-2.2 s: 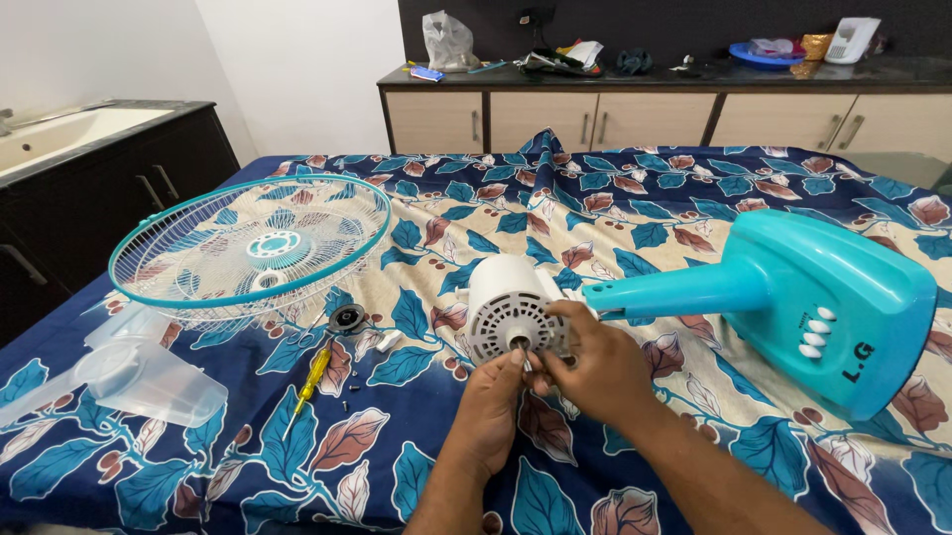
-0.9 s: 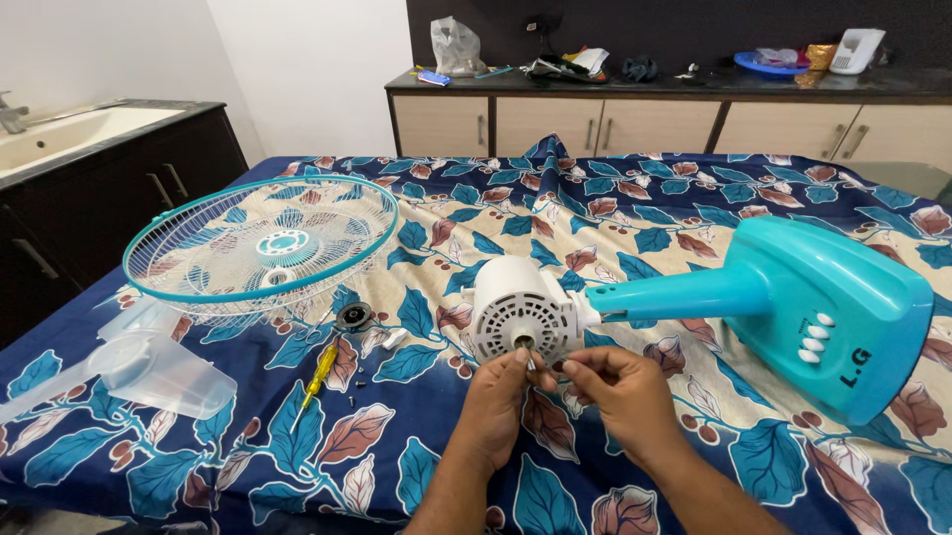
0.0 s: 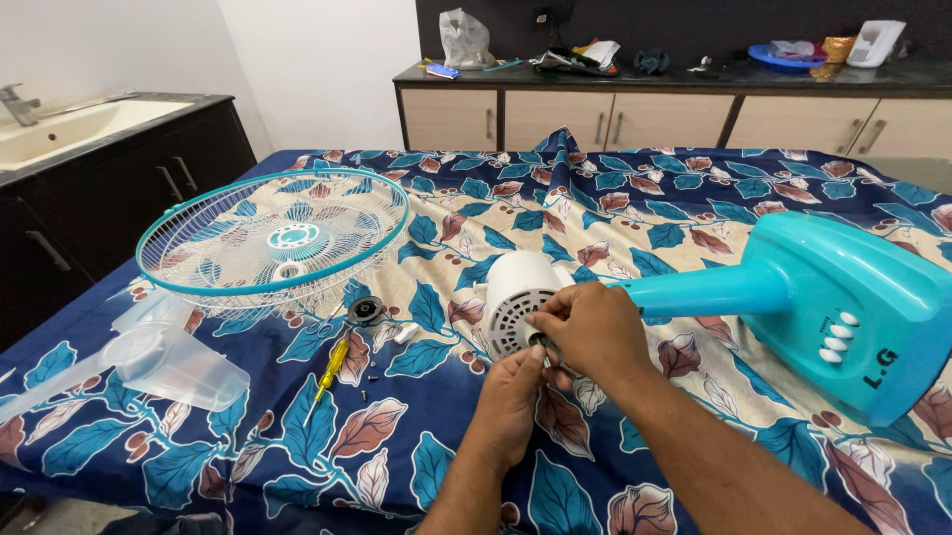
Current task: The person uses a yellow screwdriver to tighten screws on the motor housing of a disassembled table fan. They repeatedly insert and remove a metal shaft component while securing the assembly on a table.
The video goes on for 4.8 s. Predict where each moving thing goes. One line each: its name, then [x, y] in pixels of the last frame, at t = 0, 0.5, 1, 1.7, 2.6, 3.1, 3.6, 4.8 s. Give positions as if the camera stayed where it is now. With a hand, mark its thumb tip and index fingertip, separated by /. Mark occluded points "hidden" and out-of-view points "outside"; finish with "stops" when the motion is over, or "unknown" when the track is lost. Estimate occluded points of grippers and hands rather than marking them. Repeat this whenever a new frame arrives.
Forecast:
yellow screwdriver: [330, 370] [330, 370] [330, 370] [330, 370] [325, 367] [366, 358] [418, 348] [667, 402]
teal fan body with white motor: [729, 293] [729, 293] [727, 295] [730, 296] [687, 300] [703, 301] [729, 302] [727, 308]
left hand: [537, 347]/[558, 362] [536, 348]/[561, 367] [538, 350]/[560, 366] [529, 353]/[551, 364] [541, 361]/[554, 377] [535, 361]/[547, 378] stops
right hand: [529, 320]/[544, 317] [532, 315]/[551, 319] [539, 321]/[558, 319] [529, 335]/[541, 330] [352, 452]/[314, 415] [345, 453]/[316, 424] [473, 303]/[454, 304] [667, 402]/[658, 358]

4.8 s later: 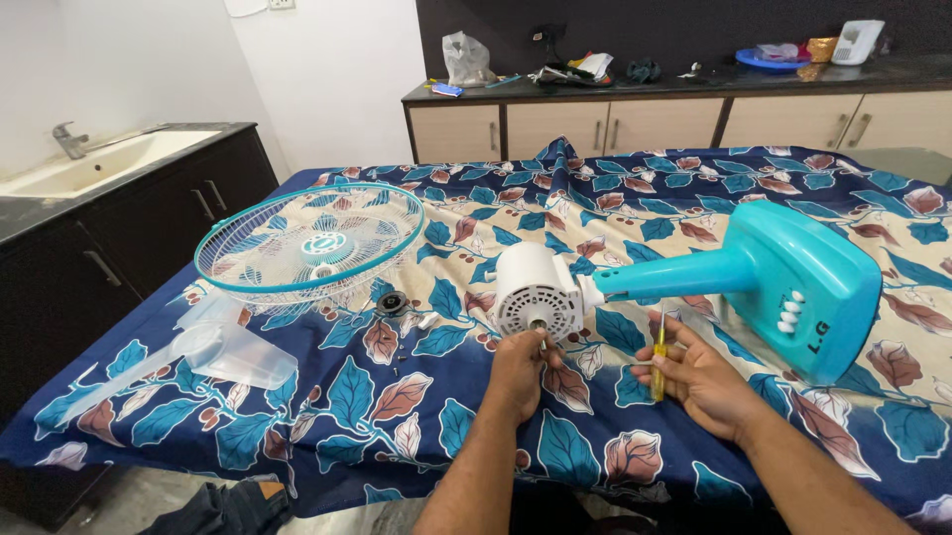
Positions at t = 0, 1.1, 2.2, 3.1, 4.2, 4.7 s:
yellow screwdriver: [659, 361] [556, 344] [549, 340] [550, 343] [556, 342] [561, 352]
right hand: [658, 359]/[650, 324] [554, 329]/[561, 324] [548, 361]/[554, 337] [555, 354]/[549, 351] [563, 335]/[546, 341] [557, 341]/[555, 351]

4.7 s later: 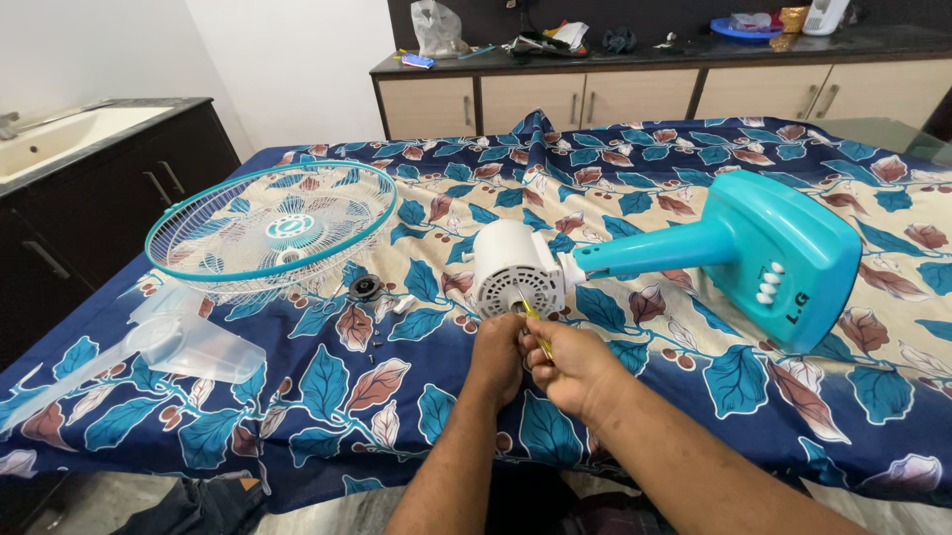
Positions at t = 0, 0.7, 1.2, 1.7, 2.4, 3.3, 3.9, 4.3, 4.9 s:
right hand: [534, 318]/[532, 328] [525, 312]/[534, 324] [545, 301]/[527, 317] [535, 306]/[531, 314] [527, 305]/[529, 314] [528, 311]/[528, 318] [531, 304]/[535, 316] [530, 304]/[531, 332] [531, 312]/[532, 317]

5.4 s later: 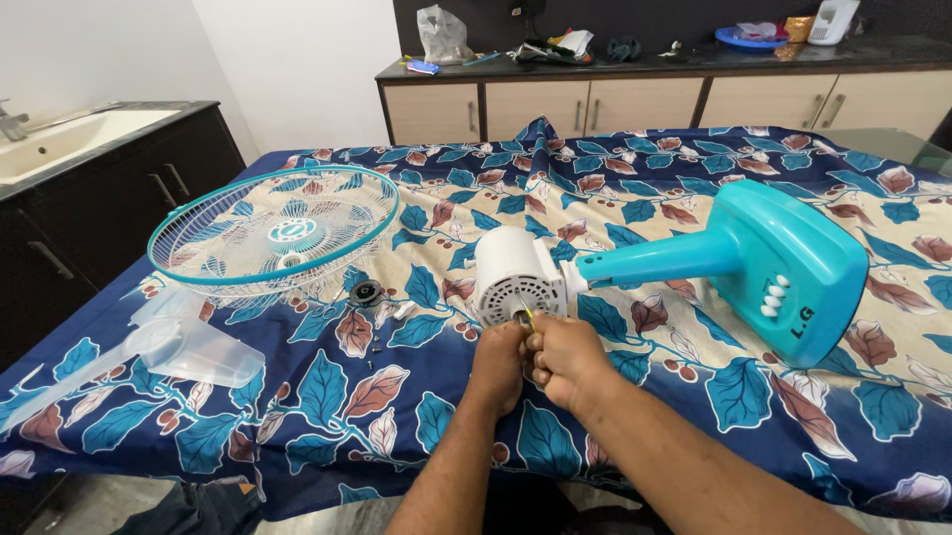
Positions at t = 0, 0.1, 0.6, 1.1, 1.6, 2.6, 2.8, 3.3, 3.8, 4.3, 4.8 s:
yellow screwdriver: [531, 320] [531, 320] [546, 335] [533, 322] [597, 330] [602, 359] [598, 359] [453, 336] [368, 350] [376, 343] [376, 343]
left hand: [521, 328]/[529, 342] [524, 329]/[533, 343] [522, 327]/[531, 343] [524, 327]/[532, 344] [521, 329]/[534, 344] [579, 357]/[543, 332] [606, 388]/[582, 374] [451, 350]/[438, 338] [366, 360]/[344, 345] [376, 360]/[382, 350] [382, 345]/[377, 339]
right hand: [538, 314]/[536, 329] [538, 312]/[536, 324] [533, 315]/[538, 327] [536, 312]/[534, 336] [595, 311]/[569, 314] [595, 357]/[590, 347] [590, 378]/[589, 362] [609, 328]/[605, 333] [600, 331]/[609, 345] stops

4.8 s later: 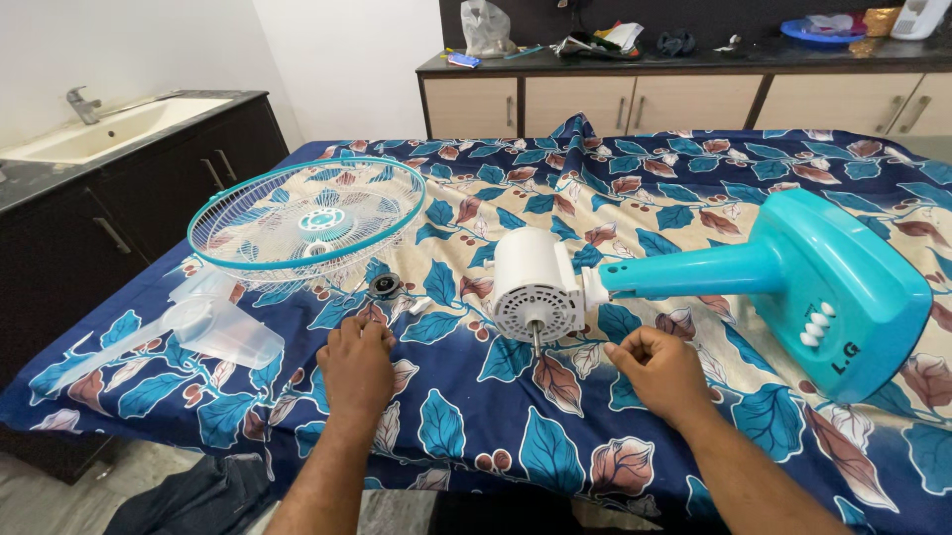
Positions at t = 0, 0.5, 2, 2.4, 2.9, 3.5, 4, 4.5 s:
left hand: [390, 340]/[386, 334] [574, 361]/[558, 353] [531, 332]/[548, 317] [537, 326]/[550, 308] stops
right hand: [608, 349]/[624, 362] [594, 375]/[598, 348] [603, 356]/[602, 351] [567, 320]/[566, 316] [559, 303]/[560, 298] [556, 298]/[586, 277] stops

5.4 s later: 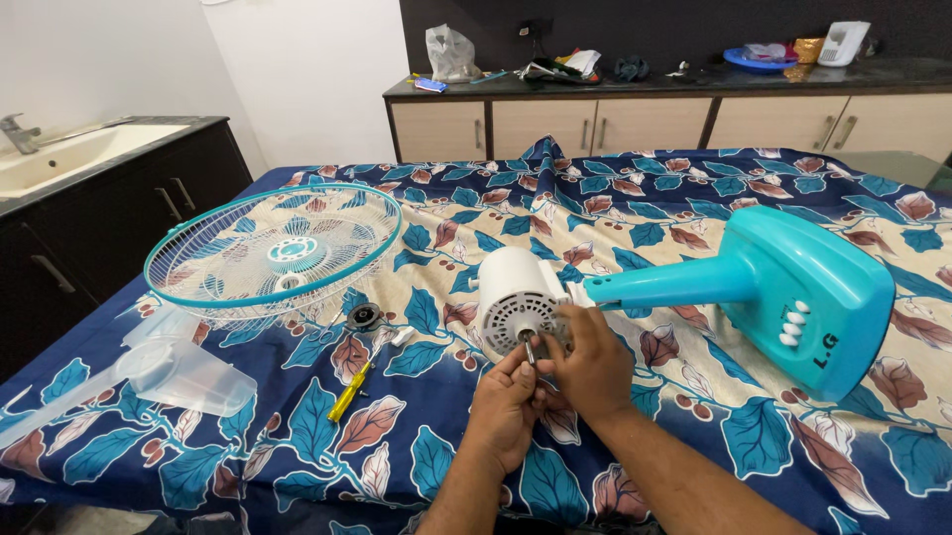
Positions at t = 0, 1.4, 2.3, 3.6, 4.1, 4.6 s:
yellow screwdriver: [351, 389] [351, 389] [351, 389] [351, 389] [351, 389] [365, 373]
left hand: [531, 362]/[538, 338] [534, 361]/[545, 341] [537, 364]/[546, 342] [539, 370]/[548, 349] [538, 379]/[548, 361] [368, 383]/[345, 374]
right hand: [544, 338]/[560, 312] [552, 331]/[550, 331] [550, 326]/[573, 334] [550, 333]/[574, 331] [567, 347]/[578, 334] [573, 345]/[579, 334]

